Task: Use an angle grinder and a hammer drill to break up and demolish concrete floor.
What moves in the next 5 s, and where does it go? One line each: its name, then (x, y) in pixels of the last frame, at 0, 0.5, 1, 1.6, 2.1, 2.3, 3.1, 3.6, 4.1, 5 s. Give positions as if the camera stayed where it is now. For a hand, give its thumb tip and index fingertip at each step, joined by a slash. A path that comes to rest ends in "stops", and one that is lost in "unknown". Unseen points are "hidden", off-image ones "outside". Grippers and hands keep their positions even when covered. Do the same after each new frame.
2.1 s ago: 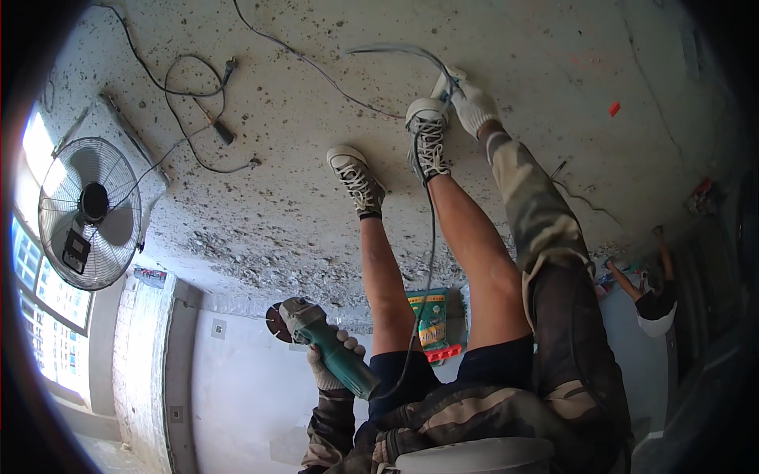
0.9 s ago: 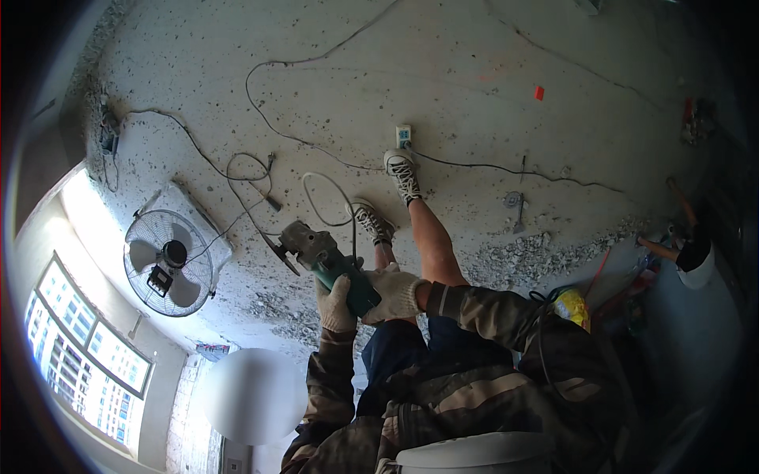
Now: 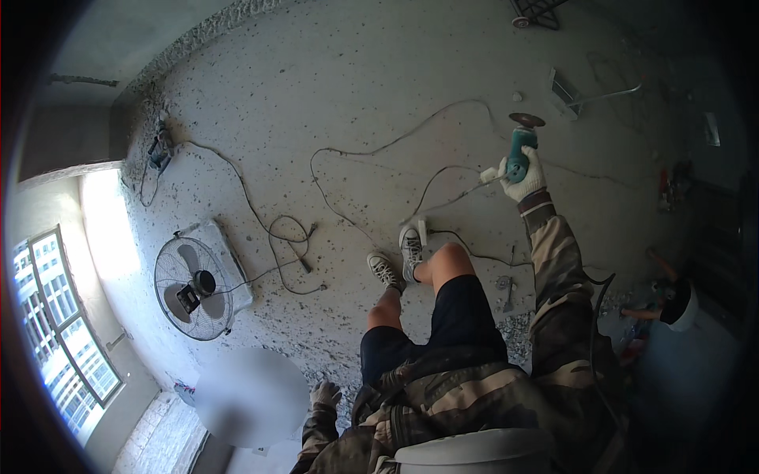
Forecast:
teal angle grinder: (519, 148) (499, 69) (425, 60) (435, 74) stops
left hand: (327, 380)/(329, 379) (394, 391)/(394, 394) (453, 417)/(452, 406) (430, 359)/(429, 365) (416, 354)/(418, 355) (393, 366)/(394, 365) (392, 353)/(397, 351) (240, 303)/(250, 309) (133, 214)/(139, 215) (177, 173)/(175, 165)
right hand: (523, 148)/(517, 152) (499, 65)/(499, 72) (431, 55)/(429, 62) (505, 83)/(507, 84) (442, 80)/(438, 75) (433, 148)/(428, 143) (397, 106)/(395, 104) (340, 106)/(351, 95) (232, 161)/(243, 156) (160, 183)/(174, 175)

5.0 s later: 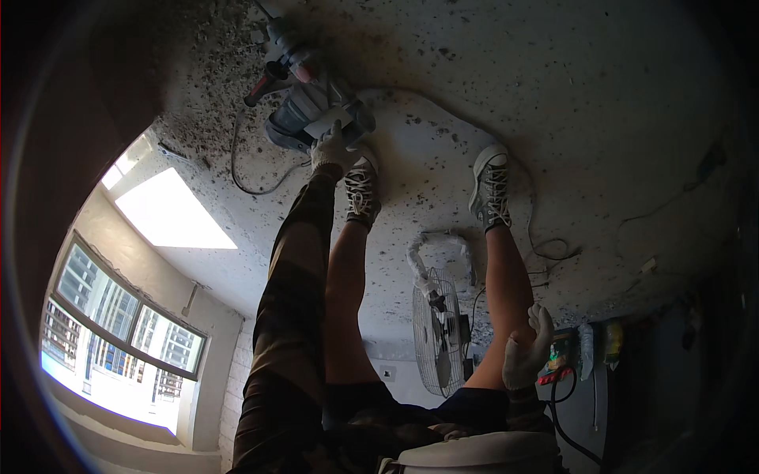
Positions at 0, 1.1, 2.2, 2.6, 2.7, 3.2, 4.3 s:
grey and green hammer drill: (311, 104) (260, 408) (622, 257) (688, 76) hidden hidden (681, 180)
left hand: (359, 149)/(339, 123) (217, 464)/(217, 459) unknown
right hand: (516, 333)/(543, 309) (504, 376)/(510, 366) (603, 423)/(603, 418) outside outside outside (486, 395)/(481, 385)

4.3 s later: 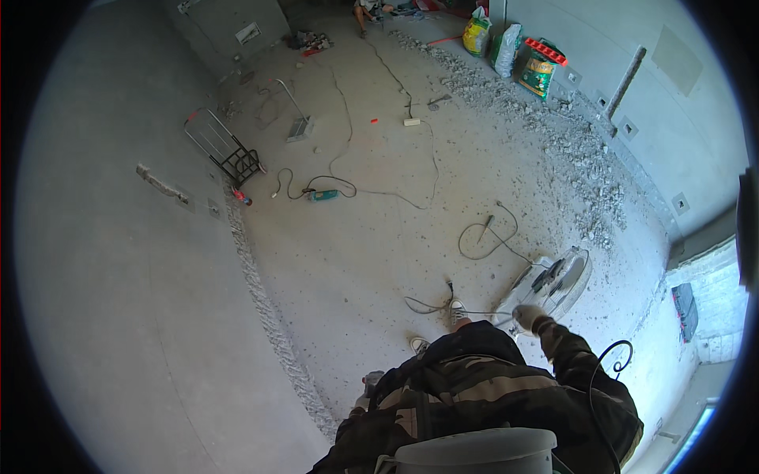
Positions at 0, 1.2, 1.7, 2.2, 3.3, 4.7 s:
grey and green hammer drill: (372, 384) (379, 397) (382, 389) (372, 386) (368, 295) (332, 221)
left hand: (369, 377)/(375, 379) (381, 389)/(386, 391) (381, 391)/(385, 394) (371, 384)/(373, 388) (346, 290)/(347, 292) (337, 226)/(337, 228)
right hand: (514, 315)/(515, 316) (500, 341)/(503, 339) (499, 347)/(500, 344) (472, 310)/(467, 309) (490, 215)/(489, 215) (569, 53)/(577, 56)

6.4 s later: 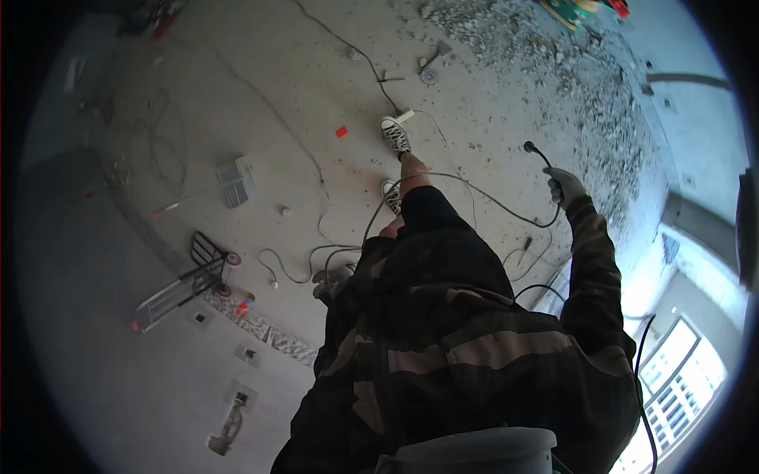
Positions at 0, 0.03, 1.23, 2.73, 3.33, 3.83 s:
grey and green hammer drill: hidden hidden (358, 254) (367, 244) stops
right hand: (556, 177)/(548, 177) (547, 166)/(540, 167) (406, 109)/(412, 109) (408, 112)/(411, 110) stops

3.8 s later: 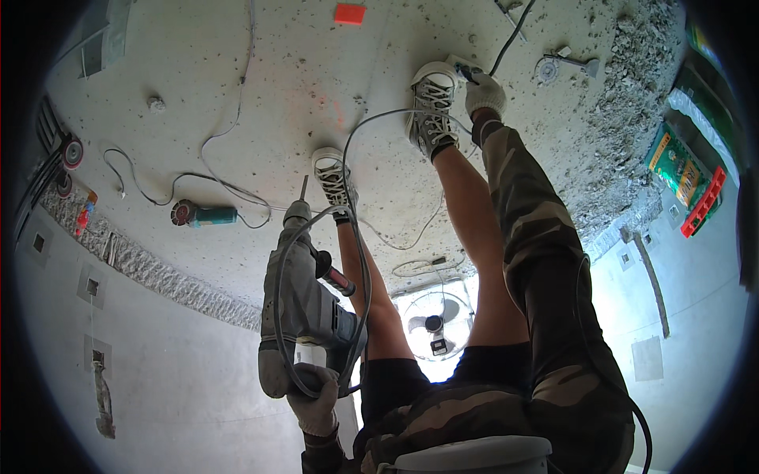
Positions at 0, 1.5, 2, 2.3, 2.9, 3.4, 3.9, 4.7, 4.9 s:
grey and green hammer drill: (301, 310) (344, 419) outside (487, 449) (593, 347) (553, 350) (559, 336) (572, 326) (571, 317)
left hand: (331, 380)/(316, 369) (350, 452)/(333, 447) outside outside/(459, 465) (567, 370)/(580, 354) (581, 350)/(583, 336) (613, 301)/(610, 295) (572, 309)/(567, 302) (572, 300)/(569, 294)
right hand: (469, 81)/(474, 75) (562, 280)/(567, 269) (503, 348)/(496, 339) (481, 336)/(477, 328) (590, 373)/(589, 353) (557, 348)/(557, 344) (556, 342)/(554, 337) (577, 351)/(577, 349) (572, 341)/(571, 337)

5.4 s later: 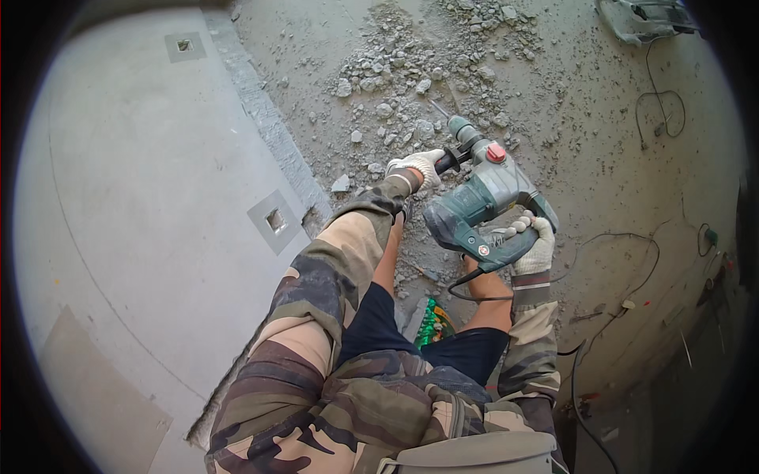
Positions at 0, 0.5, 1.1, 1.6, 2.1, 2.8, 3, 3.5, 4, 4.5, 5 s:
grey and green hammer drill: (484, 196) (452, 158) (449, 149) (464, 171) (454, 154) (456, 169) (453, 155) (452, 169) (454, 169) (458, 180) (448, 183)
left hand: (439, 181)/(440, 161) (420, 136)/(427, 120) (423, 116)/(422, 111) (434, 142)/(441, 135) (424, 129)/(431, 121) (436, 147)/(439, 139) (435, 138)/(436, 131) (429, 140)/(436, 137) (444, 133)/(440, 126) (442, 151)/(447, 145) (437, 151)/(441, 145)
right hand: (535, 220)/(531, 215) (485, 183)/(482, 180) (480, 173)/(478, 172) (494, 199)/(490, 196) (485, 178)/(483, 179) (488, 196)/(485, 197) (481, 173)/(480, 175) (482, 197)/(480, 197) (483, 194)/(480, 195) (489, 212)/(484, 209) (470, 219)/(466, 219)

